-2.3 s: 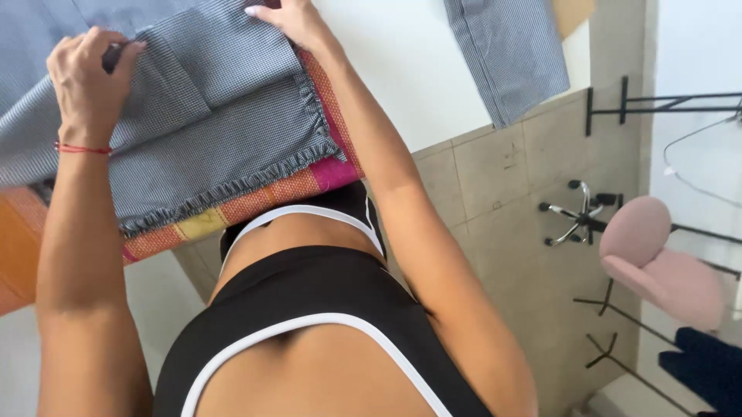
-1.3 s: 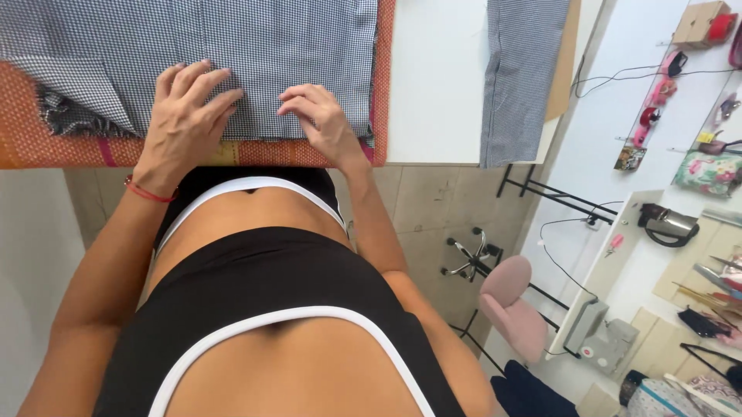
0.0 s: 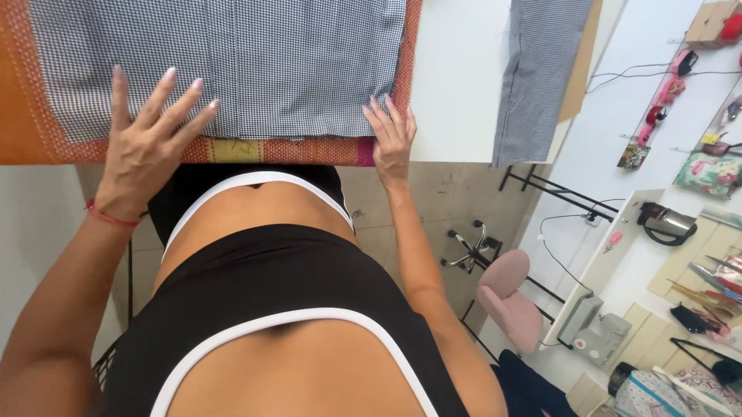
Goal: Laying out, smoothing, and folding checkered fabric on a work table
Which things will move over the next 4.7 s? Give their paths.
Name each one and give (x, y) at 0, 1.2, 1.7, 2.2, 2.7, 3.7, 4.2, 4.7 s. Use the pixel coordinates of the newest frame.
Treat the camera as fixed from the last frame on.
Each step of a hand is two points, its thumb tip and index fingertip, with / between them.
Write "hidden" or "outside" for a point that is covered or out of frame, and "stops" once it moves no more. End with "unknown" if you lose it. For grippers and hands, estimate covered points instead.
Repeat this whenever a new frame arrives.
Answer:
ruffled checkered cushion cover: (288, 43) (288, 43) (288, 43) (288, 43) (288, 43) outside outside (275, 0)
hemmed checkered fabric panel: (128, 64) hidden hidden (435, 67) (544, 112) (538, 87) stops
checkered fabric panel: (307, 64) hidden hidden (525, 109) (572, 79) (576, 4) stops
right hand: (386, 128)/(366, 106) (203, 42)/(192, 27) unknown

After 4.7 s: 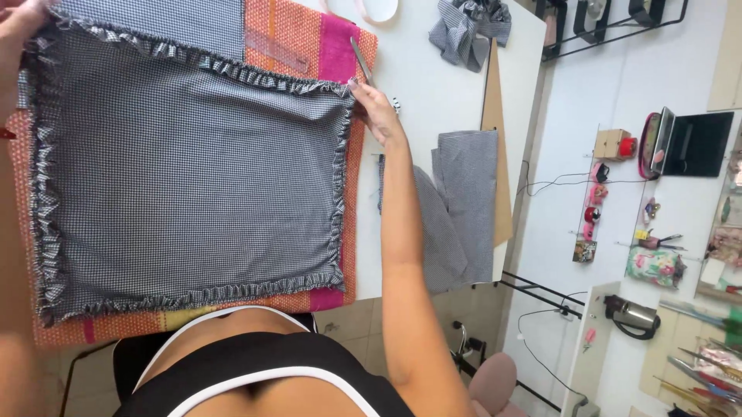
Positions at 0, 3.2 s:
ruffled checkered cushion cover: (191, 180) (146, 178)
left hand: outside (12, 252)/outside
right hand: (348, 84)/(342, 90) (295, 253)/(304, 254)

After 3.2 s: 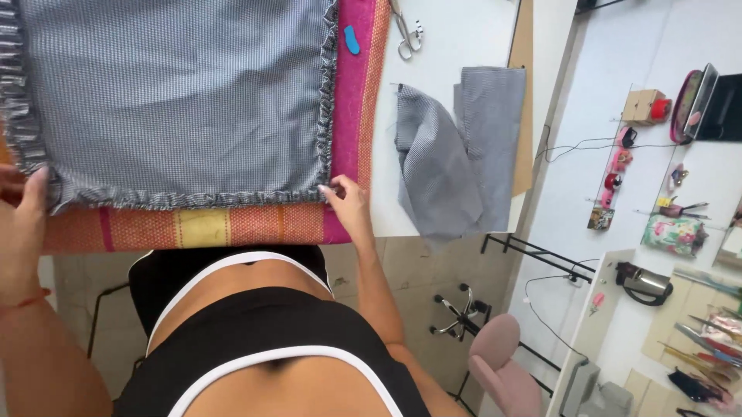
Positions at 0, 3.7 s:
ruffled checkered cushion cover: (174, 98) (339, 218)
hemmed checkered fabric panel: (441, 174) (461, 209)
right hand: (320, 187)/(329, 190) (544, 200)/(555, 208)

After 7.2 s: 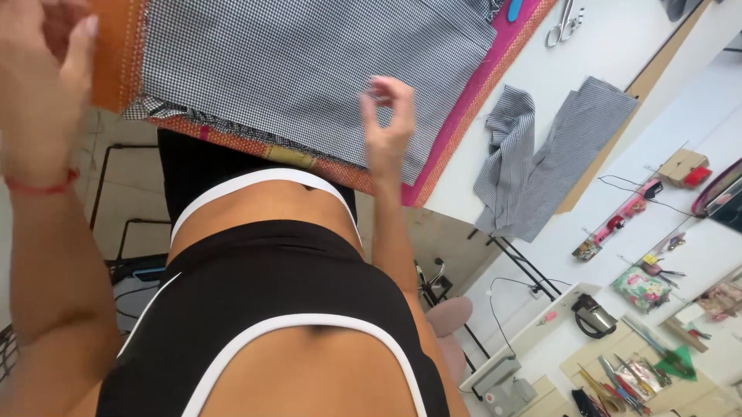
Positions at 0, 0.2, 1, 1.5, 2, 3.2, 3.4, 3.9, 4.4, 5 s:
ruffled checkered cushion cover: (191, 119) (160, 108) (193, 108) (190, 109) (187, 107) (170, 104) (168, 103) (188, 111) (188, 113) (169, 108)
hemmed checkered fabric panel: (313, 75) (335, 85) (327, 84) stops
right hand: (361, 95)/(375, 80) (186, 107)/(165, 75) (204, 77)/(200, 58) (186, 91)/(177, 74) (186, 92)/(176, 75) (186, 89)/(180, 73) (185, 88)/(180, 73) (182, 93)/(175, 80) (186, 95)/(176, 80) (184, 98)/(175, 89)

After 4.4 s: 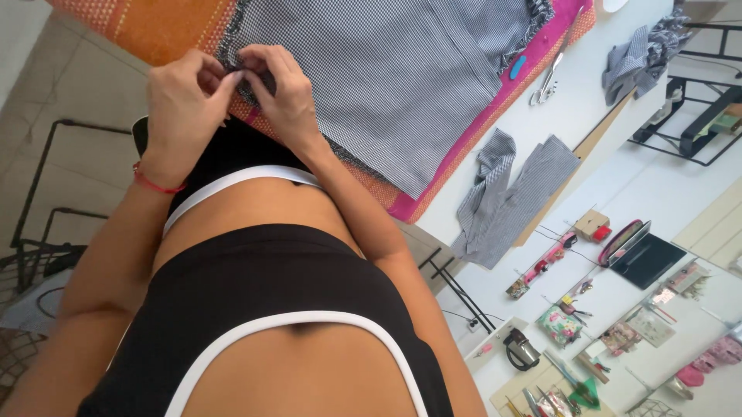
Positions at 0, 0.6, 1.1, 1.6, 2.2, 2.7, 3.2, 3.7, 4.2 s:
ruffled checkered cushion cover: (243, 87) (230, 78) (229, 76) (218, 78) (221, 71) (224, 70) (225, 68) (222, 67) (226, 78)
left hand: (240, 74)/(221, 76) (224, 82)/(202, 72) (198, 80)/(208, 77) (196, 86)/(197, 80) (206, 71)/(204, 70) (200, 71)/(201, 56) (208, 57)/(204, 57) (188, 48)/(194, 40) (214, 73)/(220, 72)
right hand: (243, 70)/(242, 54) (239, 74)/(237, 63) (251, 67)/(243, 73) (230, 93)/(239, 82) (232, 87)/(230, 65) (243, 78)/(232, 64) (241, 76)/(232, 65) (241, 75)/(232, 65) (238, 85)/(231, 71)

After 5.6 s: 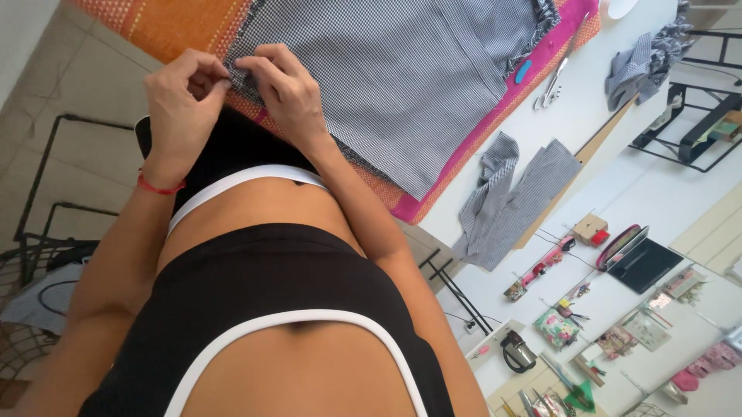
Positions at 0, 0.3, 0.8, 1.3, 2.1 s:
ruffled checkered cushion cover: (241, 81) (239, 73) (239, 83) (238, 82) (266, 94)
left hand: (227, 79)/(228, 77) (229, 80)/(228, 77) (234, 82)/(208, 70) (229, 81)/(205, 75) (238, 82)/(238, 73)
right hand: (254, 67)/(242, 64) (237, 85)/(238, 63) (241, 78)/(235, 68) (240, 67)/(249, 76) (263, 41)/(246, 36)

